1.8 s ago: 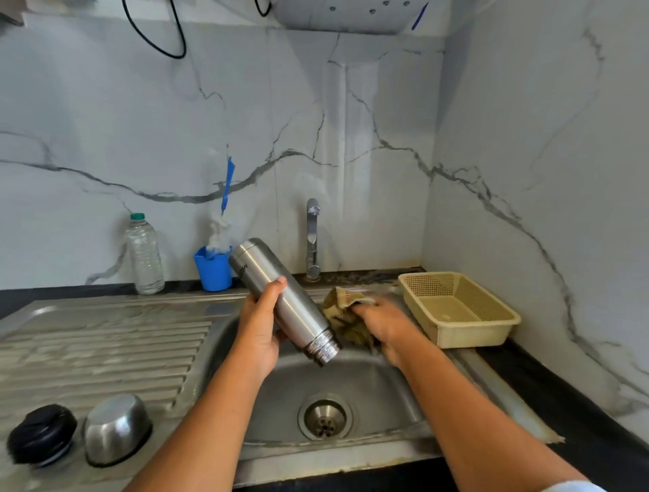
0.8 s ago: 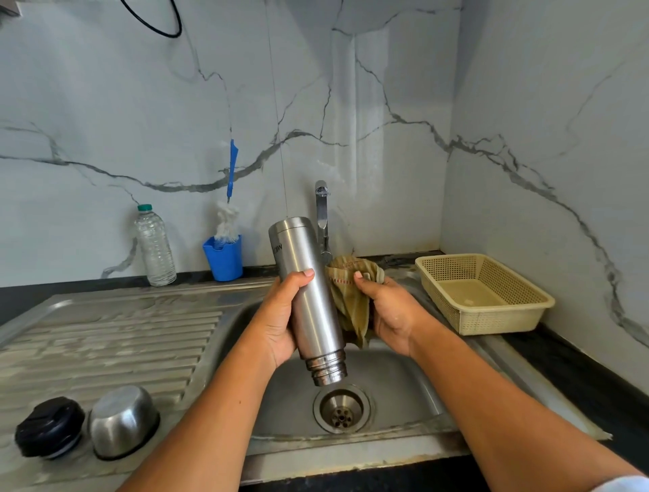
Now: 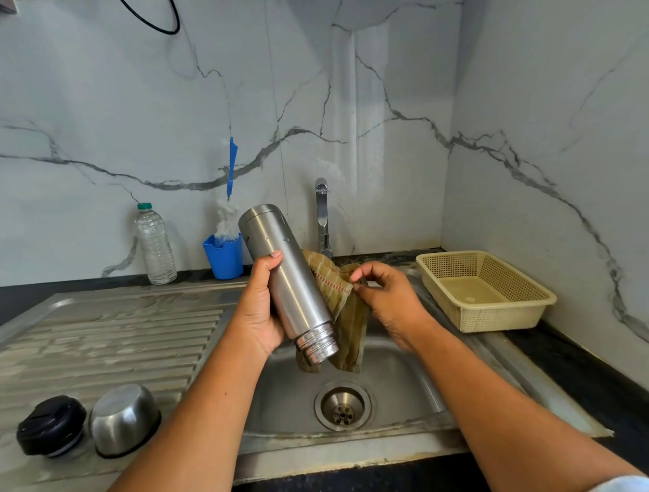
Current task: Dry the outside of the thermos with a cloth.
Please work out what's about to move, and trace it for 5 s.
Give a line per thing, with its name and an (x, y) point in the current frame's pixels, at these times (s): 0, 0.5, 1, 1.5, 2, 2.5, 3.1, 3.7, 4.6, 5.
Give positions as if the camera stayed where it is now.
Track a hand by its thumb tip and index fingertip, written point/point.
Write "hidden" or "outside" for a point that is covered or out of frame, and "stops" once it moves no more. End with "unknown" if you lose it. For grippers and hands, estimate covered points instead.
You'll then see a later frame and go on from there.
stainless steel thermos: (287, 281) (287, 281) (290, 283) (290, 284) (290, 280) (279, 274) (277, 284) (293, 290) (289, 288) (273, 286)
olive striped cloth: (341, 309) (328, 310) (351, 318) (345, 312) (337, 316) (327, 337) (340, 308) (348, 308) (346, 315) (340, 306)
left hand: (290, 253)/(299, 261) (286, 253)/(303, 259) (294, 258)/(302, 261) (298, 258)/(301, 260) (293, 253)/(301, 256) (269, 247)/(290, 252) (269, 252)/(286, 264) (295, 264)/(301, 271) (290, 260)/(293, 269) (267, 257)/(275, 270)
right hand: (352, 286)/(349, 276) (327, 294)/(330, 307) (353, 265)/(351, 264) (357, 263)/(366, 263) (339, 291)/(337, 270) (336, 317)/(330, 315) (355, 267)/(337, 272) (356, 279)/(354, 273) (338, 292)/(332, 297) (341, 281)/(330, 284)

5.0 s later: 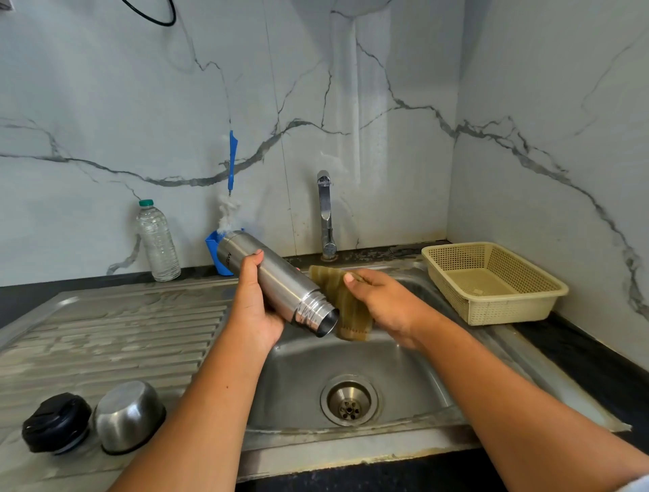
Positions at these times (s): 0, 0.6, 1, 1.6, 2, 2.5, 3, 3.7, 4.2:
stainless steel thermos: (276, 281) (257, 283) (251, 285) (256, 283) (270, 263) (264, 272) (257, 287) (250, 274) (273, 261)
olive striped cloth: (345, 300) (317, 299) (306, 288) (311, 289) (340, 325) (334, 314) (299, 295) (317, 306) (356, 321)
left hand: (269, 251)/(278, 265) (250, 253)/(250, 272) (255, 254)/(249, 273) (256, 252)/(255, 268) (269, 243)/(261, 247) (270, 249)/(257, 259) (250, 255)/(260, 275) (254, 245)/(252, 260) (278, 241)/(265, 245)
right hand: (345, 275)/(334, 278) (312, 310)/(312, 295) (296, 312)/(305, 261) (296, 310)/(309, 262) (325, 271)/(301, 311) (310, 290)/(315, 274) (287, 322)/(279, 277) (307, 282)/(311, 276) (335, 264)/(312, 311)

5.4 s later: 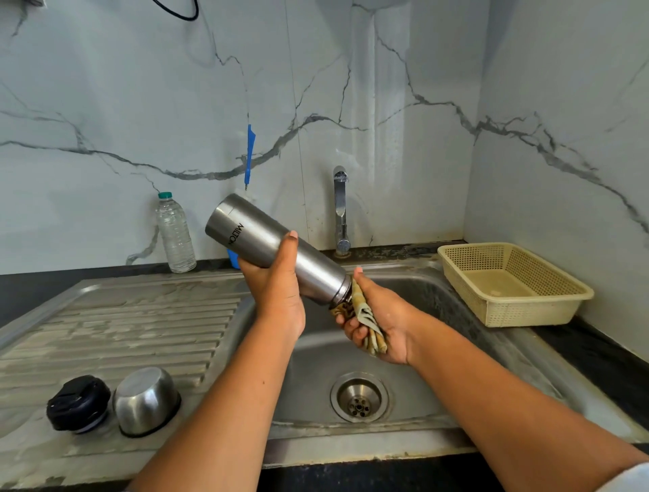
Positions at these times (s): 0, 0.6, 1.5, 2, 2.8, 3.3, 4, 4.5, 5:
stainless steel thermos: (283, 254) (254, 271) (291, 250) (293, 247) (268, 255) (275, 252) (284, 248) (299, 253) (296, 258)
olive striped cloth: (365, 318) (329, 300) (350, 273) (360, 318) (333, 299) (341, 304) (364, 283) (341, 278) (335, 269)
left hand: (295, 238)/(262, 237) (251, 238)/(252, 256) (281, 231)/(296, 251) (323, 247)/(302, 238) (291, 241)/(268, 244) (291, 240)/(293, 244) (314, 243)/(282, 228) (330, 246)/(313, 235) (313, 235)/(302, 240)
right hand: (354, 268)/(330, 309) (312, 301)/(322, 309) (338, 274)/(344, 280) (353, 280)/(340, 293) (324, 274)/(321, 274) (316, 278)/(322, 284) (376, 250)/(365, 258) (347, 259)/(344, 240) (324, 273)/(322, 254)

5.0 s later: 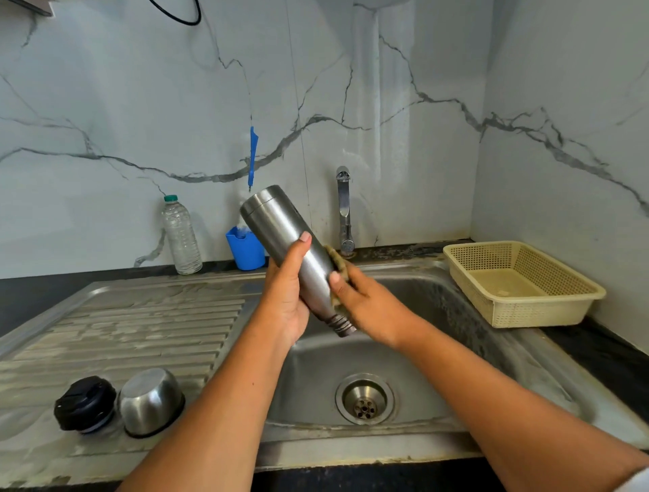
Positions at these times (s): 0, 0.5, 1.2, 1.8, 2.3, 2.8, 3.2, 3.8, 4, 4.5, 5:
stainless steel thermos: (298, 259) (295, 249) (285, 256) (289, 254) (312, 259) (311, 259) (295, 278) (294, 272) (303, 283) (308, 278) (313, 281)
olive striped cloth: (338, 270) (361, 289) (329, 273) (328, 271) (362, 310) (342, 300) (349, 321) (333, 305) (356, 326) (337, 308) (334, 301)
left hand: (314, 236)/(305, 241) (309, 237)/(301, 239) (314, 242)/(293, 241) (317, 244)/(298, 241) (333, 251)/(329, 240) (322, 240)/(310, 237) (281, 230)/(306, 240) (295, 227)/(292, 239) (285, 229)/(315, 242) (314, 232)/(294, 234) (331, 237)/(307, 240)
right hand: (327, 273)/(325, 254) (374, 266)/(341, 270) (332, 304)/(328, 250) (325, 296)/(332, 238) (341, 298)/(331, 306) (320, 315)/(330, 291) (319, 325)/(312, 318) (316, 337)/(327, 298) (320, 313)/(302, 322) (309, 322)/(326, 288) (305, 320)/(332, 286)

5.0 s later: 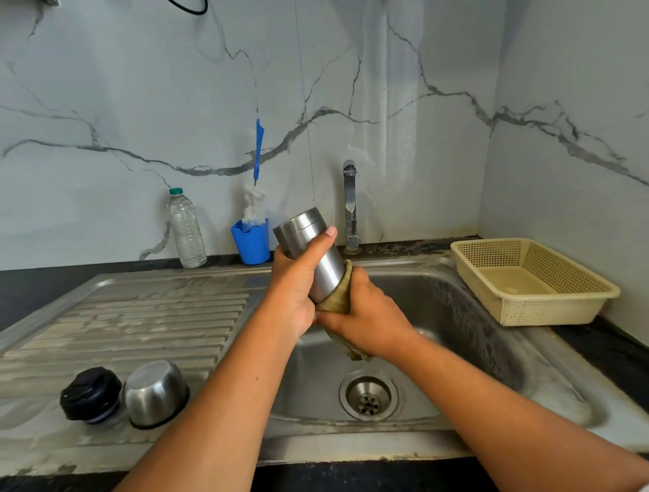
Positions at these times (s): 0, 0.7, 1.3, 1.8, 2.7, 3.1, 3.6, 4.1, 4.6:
stainless steel thermos: (318, 276) (317, 278) (320, 284) (313, 267) (325, 284) (329, 294) (326, 290) (350, 231) (393, 240)
olive striped cloth: (340, 296) (333, 294) (366, 316) (337, 293) (338, 291) (356, 314) (362, 311) (372, 270) (397, 281)
left hand: (338, 231)/(313, 234) (328, 227)/(310, 234) (302, 219)/(330, 240) (310, 209)/(294, 217) (335, 232)/(309, 226) (326, 229)/(330, 234) (290, 216)/(322, 240) (312, 228)/(298, 228) (379, 268)/(351, 254)
right hand: (310, 315)/(338, 281) (305, 301)/(335, 288) (339, 264)/(303, 306) (315, 315)/(346, 279) (302, 316)/(333, 254) (322, 281)/(320, 283) (356, 251)/(320, 298) (402, 245)/(370, 238) (446, 236)/(382, 238)

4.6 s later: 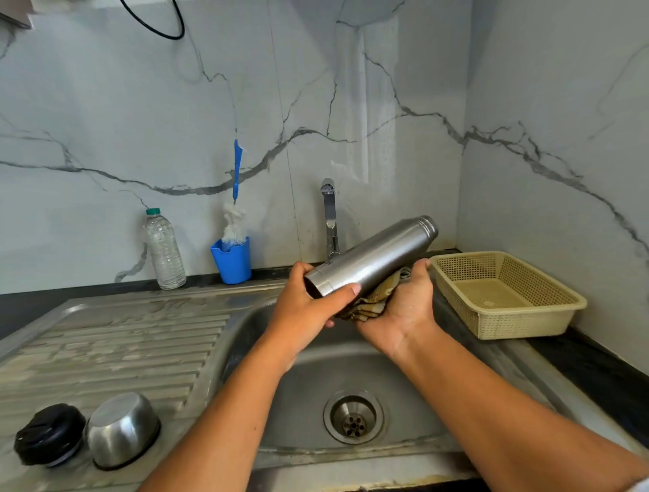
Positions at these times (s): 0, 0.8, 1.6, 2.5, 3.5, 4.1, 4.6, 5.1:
stainless steel thermos: (370, 258) (338, 256) (337, 246) (355, 229) (289, 254) (305, 267) (288, 265) (292, 267)
olive striped cloth: (375, 298) (341, 266) (332, 257) (367, 274) (355, 313) (356, 296) (353, 306) (364, 291)
left hand: (356, 286)/(328, 273) (341, 288)/(307, 270) (332, 271)/(301, 261) (340, 267)/(338, 257) (328, 255)/(310, 249) (350, 293)/(330, 273) (331, 279)/(312, 259) (335, 283)/(316, 262)
right hand: (421, 253)/(360, 255) (343, 257)/(346, 239) (324, 263)/(323, 231) (371, 242)/(354, 240) (348, 267)/(322, 283) (357, 278)/(340, 279) (368, 265)/(340, 282) (360, 264)/(346, 275)

